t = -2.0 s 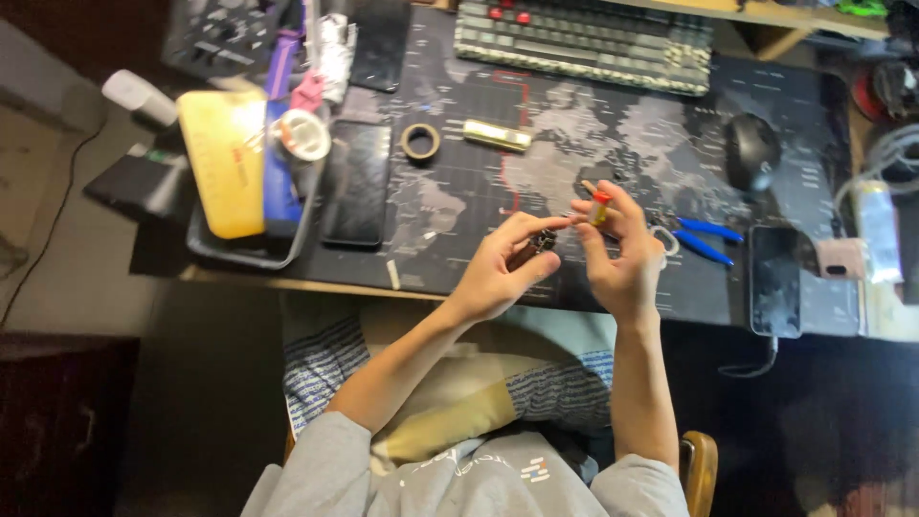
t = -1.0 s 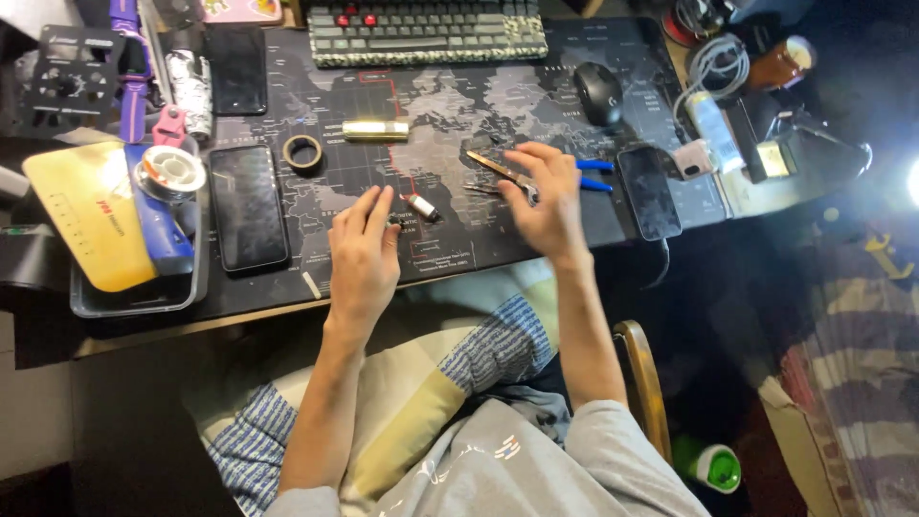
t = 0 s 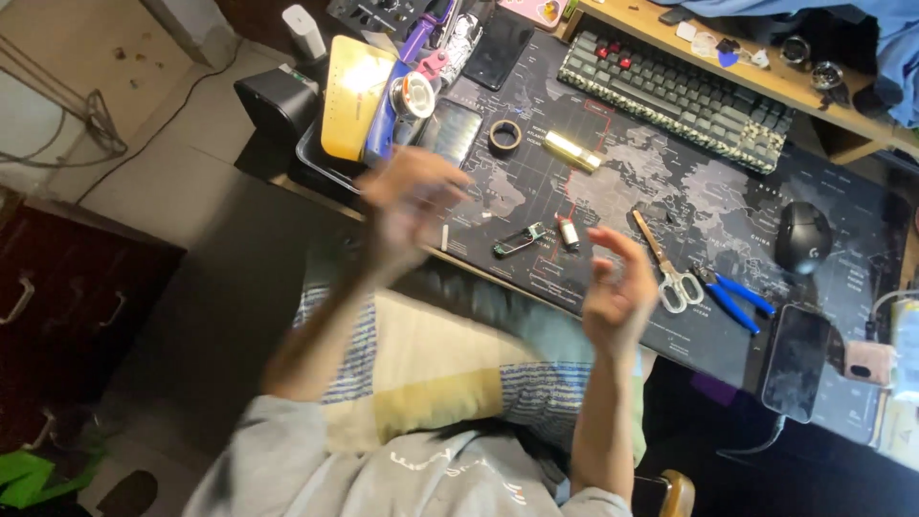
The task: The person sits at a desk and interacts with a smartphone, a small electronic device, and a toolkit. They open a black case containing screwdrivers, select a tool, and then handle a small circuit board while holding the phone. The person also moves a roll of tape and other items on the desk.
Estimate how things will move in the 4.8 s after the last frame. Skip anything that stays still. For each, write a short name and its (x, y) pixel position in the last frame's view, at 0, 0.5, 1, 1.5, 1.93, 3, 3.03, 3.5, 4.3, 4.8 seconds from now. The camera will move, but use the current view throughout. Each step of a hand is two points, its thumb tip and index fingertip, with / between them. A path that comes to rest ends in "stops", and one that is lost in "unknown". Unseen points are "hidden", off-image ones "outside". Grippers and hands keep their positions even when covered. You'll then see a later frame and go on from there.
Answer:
clear-handled scissors: (665, 267) (661, 269) (661, 270) (669, 278) (667, 278) hidden hidden hidden (293, 155) (293, 155)
blue-handled cutters: (735, 299) (735, 299) (735, 299) (735, 299) (735, 299) (735, 299) (735, 299) (735, 299) (533, 270) (389, 167)
metal tweezers: (483, 197) (318, 137) hidden hidden hidden hidden hidden hidden hidden hidden
left hand: (465, 190)/(464, 185) (340, 142)/(326, 139) (372, 136)/(373, 114) (394, 145)/(379, 140) (416, 165)/(404, 157) (282, 145)/(285, 174) (286, 144)/(285, 175) (324, 90)/(286, 113) (475, 296)/(476, 234) (380, 184)/(379, 164)
right hand: (600, 258)/(596, 232) (649, 288)/(677, 264) (651, 289)/(673, 268) (650, 290)/(681, 274) (641, 297)/(668, 286) (483, 326)/(544, 270) (496, 325)/(559, 271) (746, 304)/(793, 283) (534, 268)/(550, 243) (494, 234)/(514, 186)

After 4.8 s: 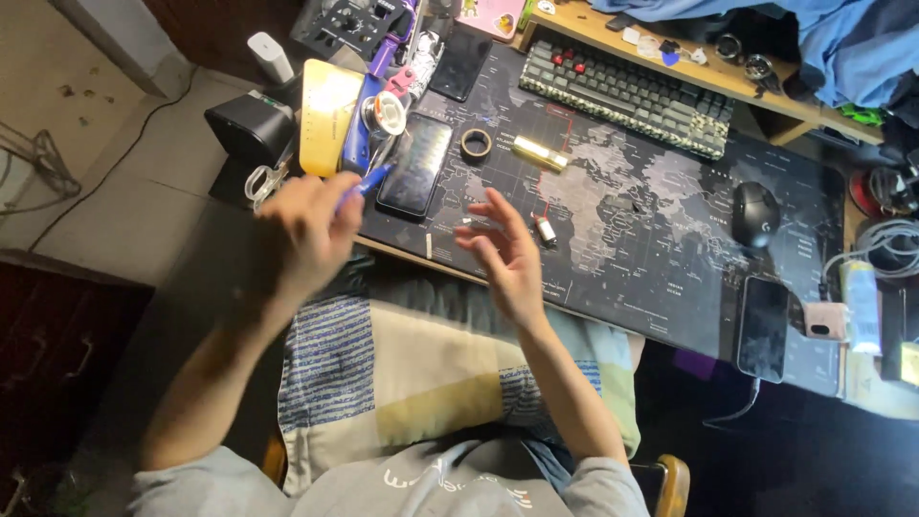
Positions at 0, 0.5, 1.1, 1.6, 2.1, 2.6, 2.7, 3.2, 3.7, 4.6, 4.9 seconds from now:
blue-handled cutters: (368, 182) (354, 145) (381, 139) (374, 145) stops
roll of tape: (475, 144) (475, 144) (475, 144) (458, 118) (399, 145) (330, 176) (336, 177) stops
gold metal device casing: (540, 152) (540, 152) (540, 152) (540, 152) (540, 152) (540, 152) (540, 152) (540, 145) (427, 53) (503, 168) (505, 197)
left hand: (361, 200)/(357, 181) (372, 140)/(350, 167) (400, 161)/(372, 127) (310, 233)/(304, 253) (278, 266)/(278, 281) (330, 260)/(321, 279) (332, 259)/(324, 278) (393, 297)/(393, 311) (402, 299)/(397, 314) (462, 235)/(461, 197) (496, 211)/(506, 177)
right hand: (474, 237)/(489, 190) (566, 231)/(576, 198) (535, 226)/(536, 190) (455, 125)/(455, 93) (329, 202)/(302, 138) (321, 162)/(318, 147) (330, 173)/(320, 145) (539, 155)/(546, 140) (418, 53)/(418, 29) (496, 169)/(507, 150) (503, 224)/(523, 163)

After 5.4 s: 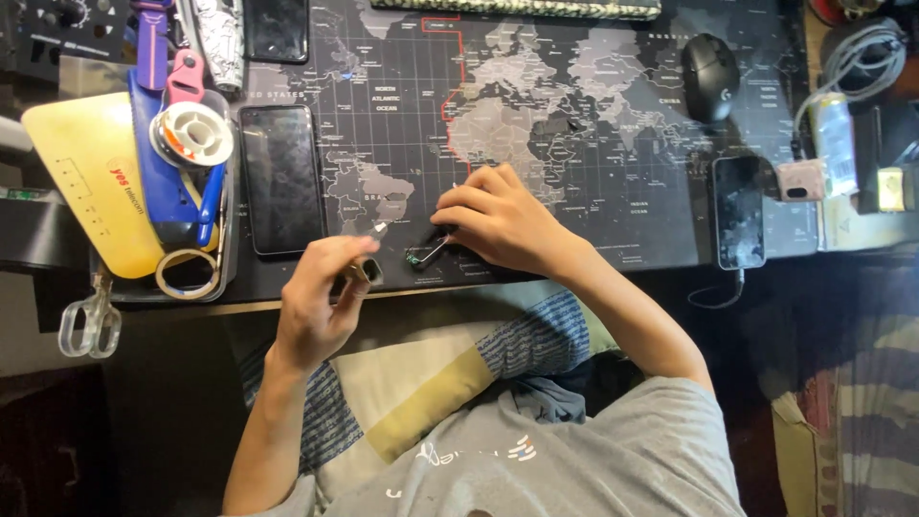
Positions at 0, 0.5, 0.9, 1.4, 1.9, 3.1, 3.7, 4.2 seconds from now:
small green circuit board: (429, 250) (545, 145) (570, 144) stops
gold metal device casing: (356, 276) (393, 187) (391, 148) (387, 89) (393, 96) (433, 151) (430, 147) (425, 141)
left hand: (373, 271)/(373, 242) (369, 193)/(391, 178) (373, 154)/(388, 158) (384, 107)/(380, 78) (401, 115)/(393, 80) (418, 169)/(428, 134) (414, 167)/(420, 133) (409, 160)/(412, 126)
right hand: (442, 232)/(430, 219) (552, 150)/(560, 135) (584, 153)/(593, 137) (469, 168)/(458, 147) (417, 136)/(413, 123) outside outside outside

